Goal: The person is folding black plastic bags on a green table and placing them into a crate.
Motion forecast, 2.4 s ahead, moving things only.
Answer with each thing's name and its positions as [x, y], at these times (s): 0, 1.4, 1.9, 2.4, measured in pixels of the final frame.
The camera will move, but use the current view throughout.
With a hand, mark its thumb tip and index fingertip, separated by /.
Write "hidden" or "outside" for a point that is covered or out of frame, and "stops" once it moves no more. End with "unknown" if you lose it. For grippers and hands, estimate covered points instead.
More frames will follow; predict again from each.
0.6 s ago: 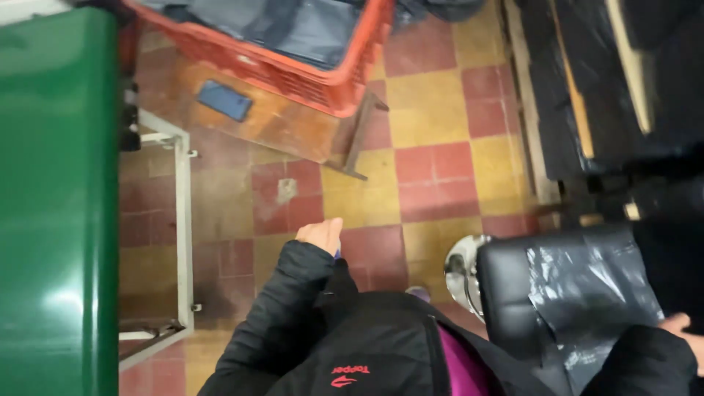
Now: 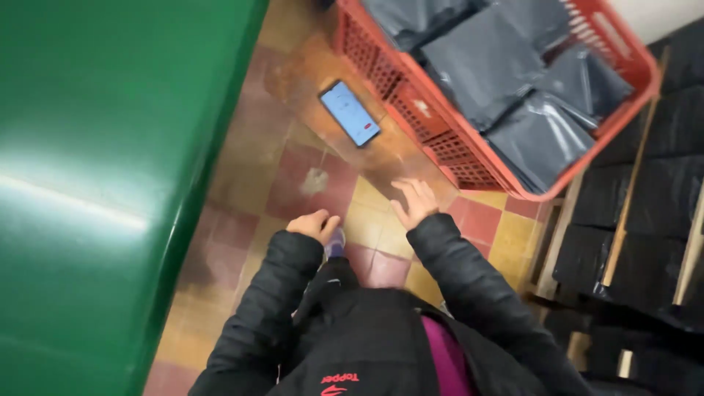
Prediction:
red plastic crate of folded black bags: [500, 82] [429, 109] [432, 157] [401, 313]
left hand: [339, 216]/[326, 222] [318, 33]/[314, 57] [340, 37]/[332, 70] [518, 131]/[497, 136]
right hand: [396, 201]/[399, 182] [547, 193]/[536, 188] [528, 241]/[506, 239] [396, 383]/[390, 358]

